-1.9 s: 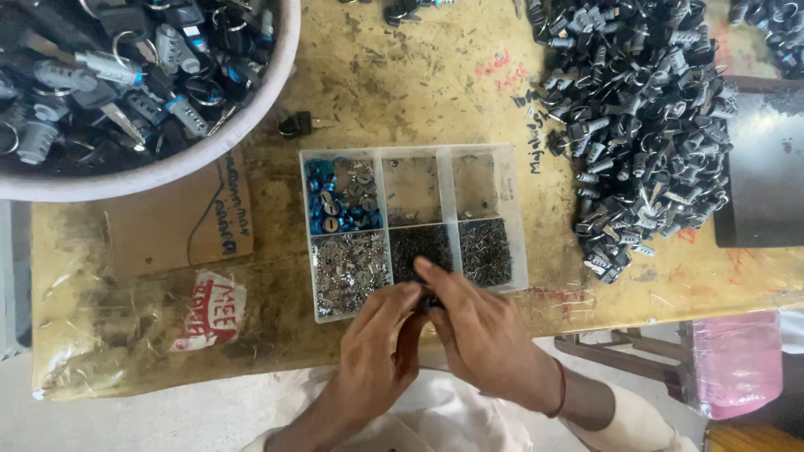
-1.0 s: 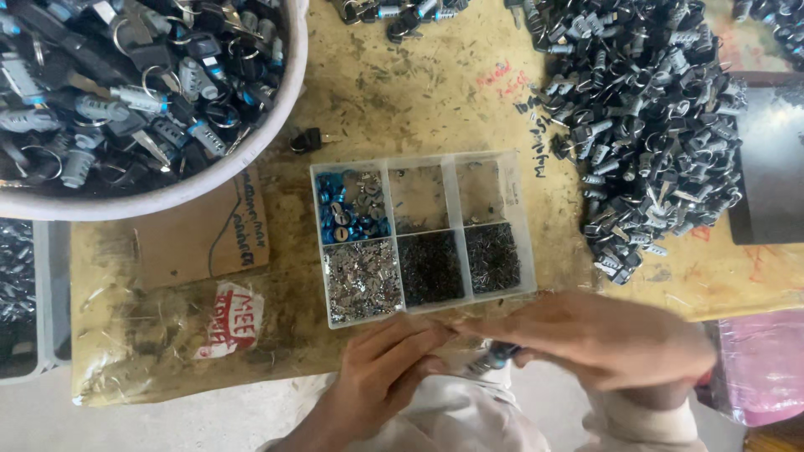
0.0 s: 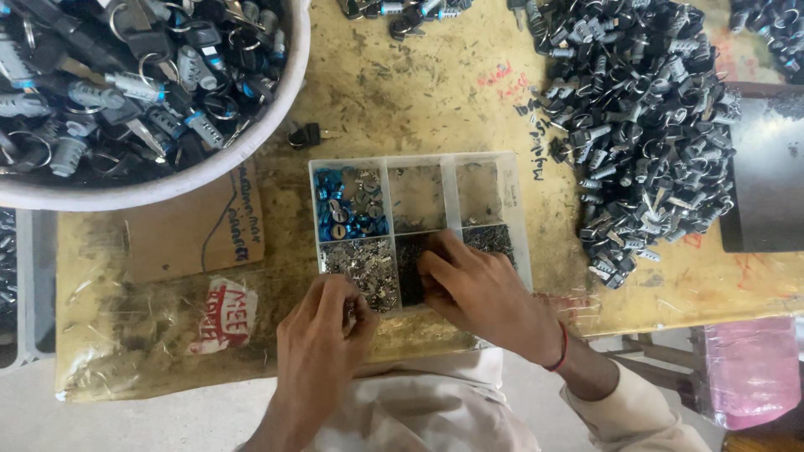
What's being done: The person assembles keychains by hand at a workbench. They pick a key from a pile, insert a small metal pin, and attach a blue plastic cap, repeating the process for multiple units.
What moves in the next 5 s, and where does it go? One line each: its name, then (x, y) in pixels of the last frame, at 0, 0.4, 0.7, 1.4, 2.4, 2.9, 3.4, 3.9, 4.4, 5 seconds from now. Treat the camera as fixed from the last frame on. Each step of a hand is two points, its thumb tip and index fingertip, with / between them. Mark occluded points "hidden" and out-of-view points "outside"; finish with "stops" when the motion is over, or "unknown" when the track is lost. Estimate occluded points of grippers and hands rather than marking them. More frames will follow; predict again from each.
small silver metal plate: hidden (382, 302) (413, 307) (436, 304) (433, 306) (441, 309) (441, 311) (438, 310) (434, 313) (430, 334)
left hand: (370, 307)/(352, 301) (372, 305)/(379, 291) (398, 311)/(405, 302) (429, 310)/(427, 295) (428, 315)/(427, 303) (435, 312)/(440, 304) (430, 314)/(431, 308) (430, 315)/(431, 306) (433, 317)/(439, 314) (422, 336)/(428, 331)
right hand: (430, 294)/(432, 275) (435, 287)/(437, 270) (434, 311)/(431, 308) (442, 310)/(446, 294) (499, 265)/(495, 252) (451, 328)/(464, 315) (450, 321)/(455, 308) (444, 321)/(445, 308) (447, 323)/(445, 308) (446, 342)/(444, 327)

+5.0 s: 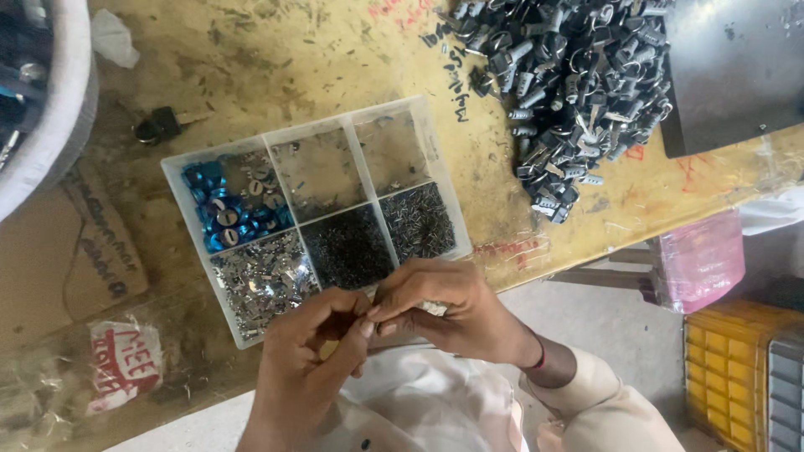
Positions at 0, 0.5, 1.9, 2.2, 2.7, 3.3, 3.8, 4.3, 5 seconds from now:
small silver metal plate: (372, 319) (395, 289) (391, 291) (382, 297) (376, 307) (358, 291) (365, 298) (384, 289) (382, 298)
grey lock cylinder: hidden hidden hidden hidden hidden hidden (557, 148) (391, 280) (386, 287)
black-headed keys on a ring: hidden hidden hidden hidden hidden hidden (519, 182) (416, 284) (445, 217)
left hand: (366, 321)/(372, 313) (385, 299)/(379, 283) (379, 299)/(379, 284) (377, 309)/(375, 296) (373, 311)/(385, 299) (347, 296)/(358, 289) (358, 302)/(369, 293) (376, 293)/(387, 275) (372, 307)/(382, 296)
right hand: (390, 325)/(380, 313) (410, 296)/(409, 284) (406, 294)/(408, 281) (407, 288)/(387, 285) (399, 307)/(388, 295) (512, 201)/(521, 179) (538, 163)/(547, 153) (417, 286)/(409, 267) (442, 292)/(403, 276)

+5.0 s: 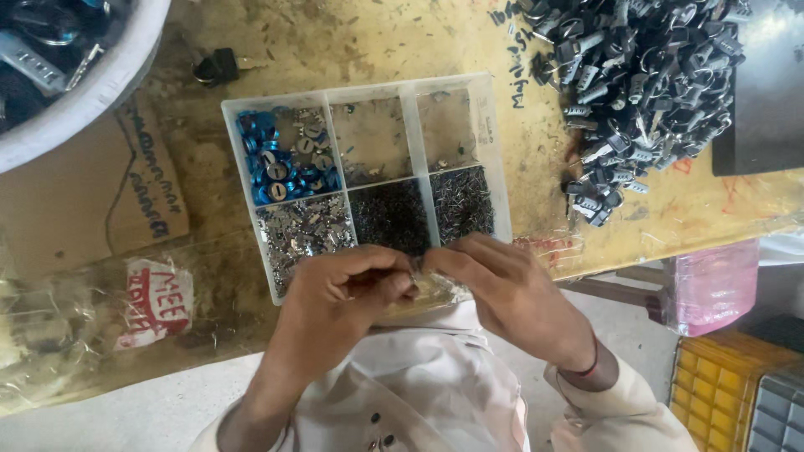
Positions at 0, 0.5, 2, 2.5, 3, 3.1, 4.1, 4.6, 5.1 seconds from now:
grey lock cylinder: (418, 265) (419, 263) (419, 263) (401, 258) (378, 261) (377, 261) (380, 263) (389, 257) (398, 251)
black-headed keys on a ring: (490, 203) (514, 161) (514, 161) (514, 161) (514, 161) (514, 161) (514, 161) (514, 161) (523, 154)
left hand: (403, 284)/(413, 274) (408, 286)/(417, 274) (407, 289)/(416, 287) (406, 270)/(396, 246) (372, 286)/(374, 269) (372, 284)/(376, 271) (382, 289)/(375, 272) (360, 271)/(365, 241) (388, 263)/(391, 231)
right hand: (473, 278)/(439, 256) (528, 189)/(527, 163) (445, 280)/(420, 269) (405, 272)/(399, 243) (313, 147)/(306, 134) (319, 149)/(316, 133) (416, 258)/(394, 237) (389, 253)/(403, 226) (513, 161)/(526, 149)

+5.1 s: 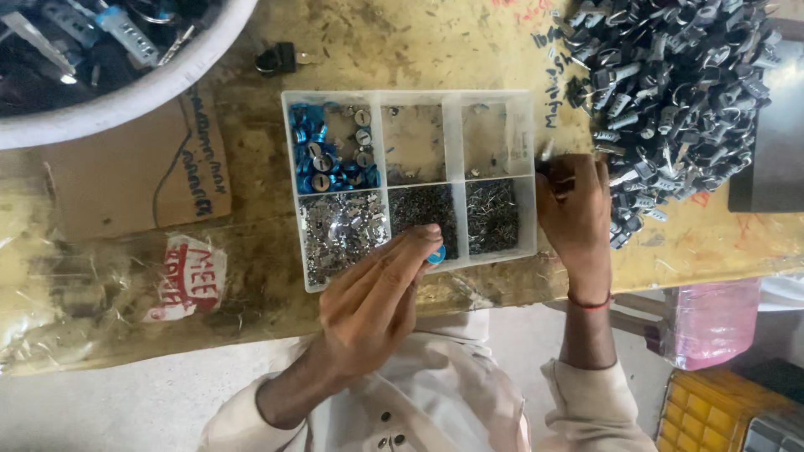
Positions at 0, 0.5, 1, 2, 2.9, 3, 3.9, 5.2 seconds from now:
black-headed keys on a ring: (548, 172) (543, 243) hidden hidden hidden hidden hidden hidden
small silver metal plate: hidden hidden hidden hidden (350, 247) (346, 244) (441, 248) (423, 266)
left hand: (416, 263)/(426, 232) (427, 264)/(439, 232) (408, 276)/(424, 238) (372, 280)/(345, 236) (342, 255)/(336, 244) (347, 255)/(348, 243) (423, 258)/(428, 237) (416, 271)/(417, 264)
right hand: (537, 178)/(551, 168) (532, 259)/(552, 203) (494, 292)/(460, 235) (576, 61)/outside (430, 247)/(432, 231) (429, 242)/(434, 230) (448, 242)/(429, 251) (487, 236)/(487, 216)

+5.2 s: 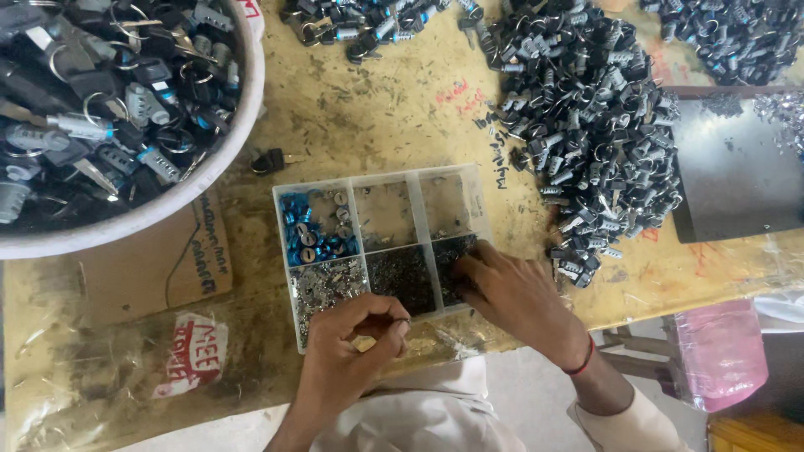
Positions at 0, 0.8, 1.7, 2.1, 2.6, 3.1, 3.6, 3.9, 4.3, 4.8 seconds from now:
small silver metal plate: (407, 321) (414, 335) (409, 341) (410, 340) (414, 327) (424, 335) (419, 338) (428, 338) (418, 322) (428, 328)
grey lock cylinder: hidden hidden hidden (559, 148) (463, 279) (429, 322) (420, 324) (431, 325) (442, 303) (437, 327)
black-headed keys on a ring: hidden hidden hidden hidden hidden (450, 324) (515, 226) stops
left hand: (401, 327)/(401, 320) (403, 335)/(411, 329) (397, 346)/(406, 344) (402, 340)/(406, 338) (409, 330)/(414, 320) (416, 339)/(423, 325) (410, 340)/(417, 322) (419, 342)/(424, 330) (410, 326)/(419, 319) (420, 334)/(425, 331)
right hand: (465, 288)/(463, 270) (424, 347)/(428, 330) (449, 295)/(443, 271) (554, 163)/(565, 146) (473, 298)/(463, 271) (446, 334)/(441, 309) (522, 235)/(518, 213) (439, 339)/(433, 307) (453, 308)/(430, 284) (447, 327)/(438, 311)

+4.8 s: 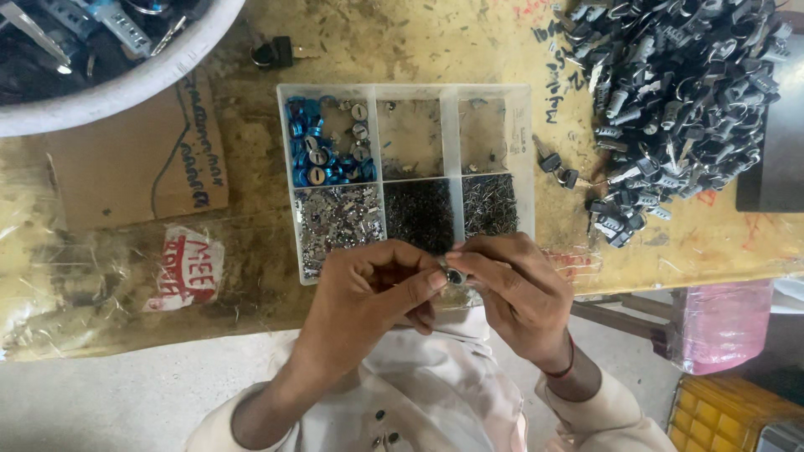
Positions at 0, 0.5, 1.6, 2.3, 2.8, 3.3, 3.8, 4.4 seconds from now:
grey lock cylinder: (454, 272) (445, 264) (428, 259) (420, 248) (414, 240) hidden hidden (442, 315)
black-headed keys on a ring: (559, 169) (559, 169) (559, 169) (559, 169) (568, 164) (448, 244) (458, 276) (475, 324)
blue cap: hidden hidden (441, 255) (430, 248) (420, 242) hidden hidden (451, 315)
left hand: (434, 278)/(440, 275) (449, 279)/(444, 255) (416, 288)/(422, 270) (407, 303)/(427, 270) (406, 250)/(416, 222) (408, 275)/(421, 238) (405, 287)/(423, 247) (433, 321)/(419, 296)
right hand: (464, 273)/(459, 256) (439, 275)/(445, 243) (456, 258)/(442, 247) (439, 296)/(445, 254) (567, 156)/(570, 147) (474, 269)/(458, 219) (478, 276)/(459, 213) (460, 312)/(412, 247)

